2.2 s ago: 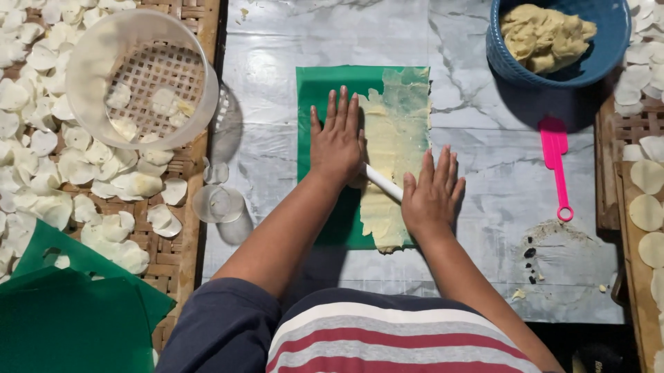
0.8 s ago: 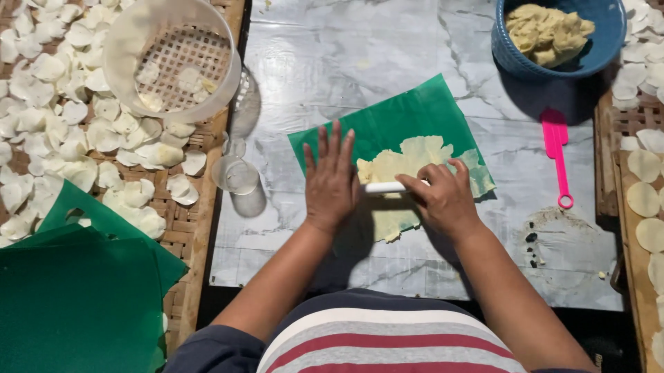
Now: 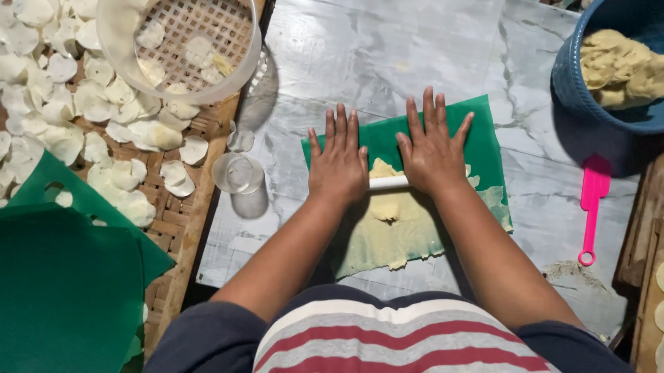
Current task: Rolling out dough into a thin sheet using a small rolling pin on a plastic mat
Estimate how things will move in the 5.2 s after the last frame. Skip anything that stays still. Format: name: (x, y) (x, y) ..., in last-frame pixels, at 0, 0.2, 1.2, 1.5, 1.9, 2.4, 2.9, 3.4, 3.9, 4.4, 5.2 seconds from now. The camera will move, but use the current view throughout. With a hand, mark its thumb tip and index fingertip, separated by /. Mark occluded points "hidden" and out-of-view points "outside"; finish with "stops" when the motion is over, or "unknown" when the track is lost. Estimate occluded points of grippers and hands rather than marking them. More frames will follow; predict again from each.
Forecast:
white rolling pin: (387, 182) (385, 181) (379, 189) (379, 176) (372, 162) (380, 196) (375, 166) (371, 162) (373, 136) (371, 141) (373, 134)
left hand: (365, 147)/(352, 112) (367, 138)/(352, 104) (346, 166)/(337, 127) (347, 130)/(333, 95) (338, 106)/(317, 67) (352, 198)/(346, 179) (344, 143)/(331, 109) (340, 142)/(326, 108) (336, 89)/(321, 52) (335, 97)/(314, 57) (336, 79)/(314, 43)
right hand: (398, 134)/(410, 100) (396, 131)/(413, 99) (401, 167)/(408, 136) (405, 133)/(414, 98) (401, 118)/(410, 87) (410, 207)/(408, 188) (396, 143)/(404, 110) (398, 146)/(409, 112) (397, 89)/(412, 52) (380, 116)/(378, 99) (410, 141)/(408, 141)

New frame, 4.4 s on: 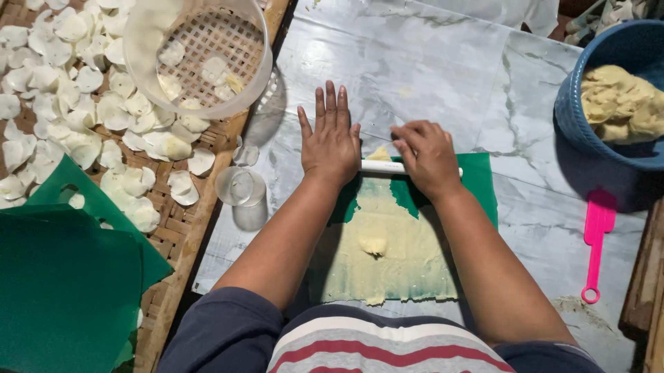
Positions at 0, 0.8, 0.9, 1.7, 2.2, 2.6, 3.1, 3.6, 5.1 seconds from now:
white rolling pin: (386, 167) (387, 160) (391, 159) (450, 148) (424, 198) (418, 180) (418, 167) (418, 167) (397, 222)
left hand: (354, 124)/(338, 87) (356, 108)/(338, 74) (357, 106)/(338, 73) (391, 234)/(376, 183) (396, 186)/(393, 150) (388, 151)/(383, 117) (394, 130)/(385, 94) (395, 155)/(392, 125) (366, 226)/(376, 201)
right hand: (396, 144)/(394, 129) (423, 169)/(421, 169) (412, 190)/(414, 190) (474, 197)/(474, 176) (450, 208)/(446, 185) (446, 163)/(447, 139) (442, 152)/(458, 121) (438, 168)/(454, 141) (426, 238)/(425, 220)

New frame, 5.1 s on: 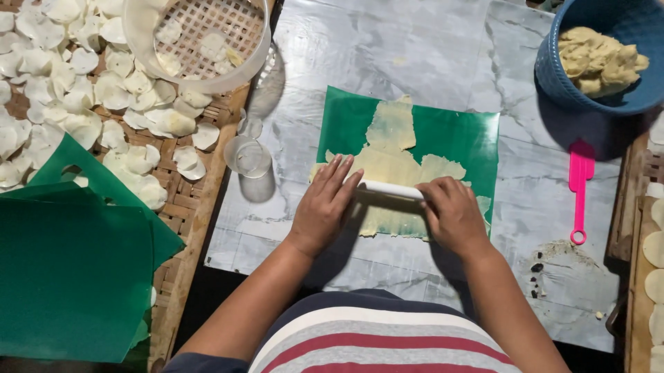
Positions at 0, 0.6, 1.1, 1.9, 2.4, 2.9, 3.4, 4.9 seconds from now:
white rolling pin: (389, 190) (385, 216) (385, 216) (384, 222) (379, 223) (377, 217) (380, 220) (370, 212)
left hand: (358, 195)/(365, 168) (385, 219)/(376, 163) (387, 215)/(378, 165) (372, 229)/(371, 190) (373, 233)/(370, 188) (385, 231)/(386, 178) (372, 229)/(375, 201) (356, 209)/(356, 197)
right hand: (420, 204)/(416, 187) (376, 192)/(378, 190) (395, 197)/(392, 190) (429, 167)/(427, 159) (389, 202)/(392, 185) (384, 210)/(386, 202) (417, 158)/(424, 157) (433, 166)/(433, 162)

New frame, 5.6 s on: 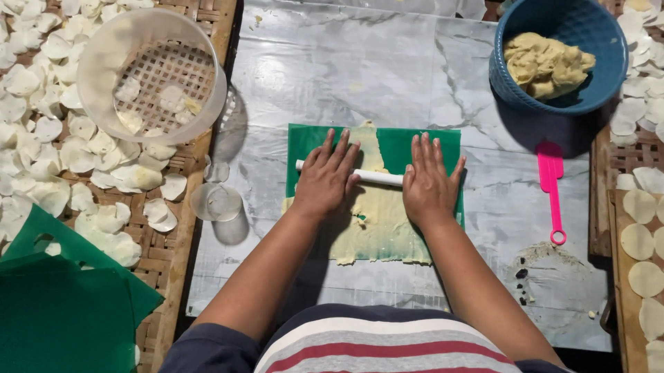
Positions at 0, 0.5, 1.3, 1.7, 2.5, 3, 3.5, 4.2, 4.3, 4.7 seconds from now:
white rolling pin: (371, 176) (371, 160) (370, 201) (366, 163) (364, 151) (364, 144) (361, 129) (362, 135) (363, 133) (364, 115)
left hand: (359, 172)/(358, 142) (356, 129)/(351, 99) (356, 199)/(352, 163) (347, 139)/(341, 105) (348, 104)/(333, 75) (341, 127)/(333, 98) (339, 92)/(329, 62) (342, 101)/(328, 67) (341, 96)/(327, 63) (337, 64)/(316, 41)
right hand: (411, 167)/(415, 136) (405, 132)/(415, 98) (405, 196)/(424, 165) (402, 142)/(412, 109) (409, 107)/(425, 78) (395, 135)/(406, 108) (393, 106)/(403, 76) (394, 117)/(405, 83) (394, 110)/(406, 79) (394, 80)/(397, 66)

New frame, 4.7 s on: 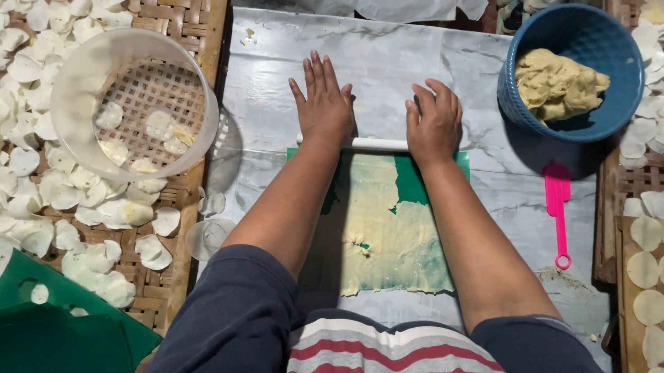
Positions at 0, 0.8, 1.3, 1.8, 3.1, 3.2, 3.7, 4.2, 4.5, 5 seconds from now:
white rolling pin: (376, 144) (398, 156) (468, 201) (441, 229) (409, 247) (409, 247) (409, 247) (403, 234) (383, 221) (367, 212)
left hand: (346, 85)/(322, 59) (312, 207)/(312, 179) (352, 273)/(343, 228) (330, 261)/(326, 231) (312, 239)/(310, 227) (308, 235)/(307, 226) (318, 212)/(321, 201) (349, 218)/(342, 208) (304, 201)/(299, 179) (338, 195)/(332, 159)
right hand: (409, 106)/(412, 91) (430, 187)/(431, 168) (454, 246)/(469, 241) (450, 258)/(462, 245) (343, 236)/(345, 232) (337, 243)/(342, 238) (348, 234)/(345, 237) (411, 264)/(423, 251) (411, 246)/(411, 228) (391, 210)/(400, 182)

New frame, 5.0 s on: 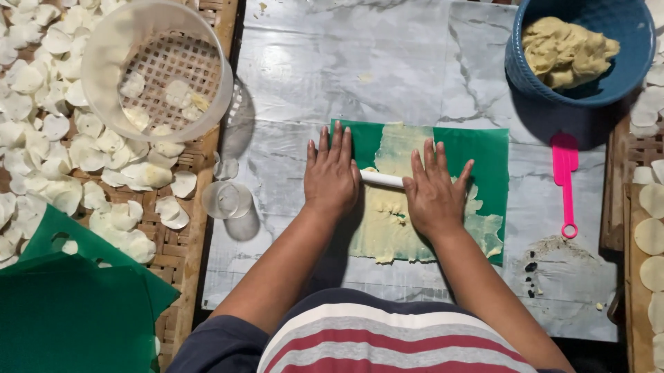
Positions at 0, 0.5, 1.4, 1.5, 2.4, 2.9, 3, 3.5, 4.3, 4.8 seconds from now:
white rolling pin: (384, 180) (386, 165) (396, 224) (397, 235) (380, 182) (381, 190) (382, 191) (376, 181) (382, 168) (376, 162)
left hand: (356, 165)/(350, 131) (358, 116)/(344, 86) (372, 222)/(368, 195) (372, 234)/(368, 208) (347, 151)/(334, 124) (349, 172)/(336, 140) (345, 175)/(332, 144) (336, 153)/(322, 121) (340, 144)/(324, 111) (336, 136)/(322, 103)
right hand: (407, 179)/(416, 152) (413, 134)/(425, 98) (417, 230)/(413, 214) (419, 241)/(415, 226) (408, 148)/(411, 113) (411, 180)/(417, 150) (412, 179)/(417, 149) (407, 157)/(403, 124) (407, 126)/(422, 93) (409, 128)/(412, 91)

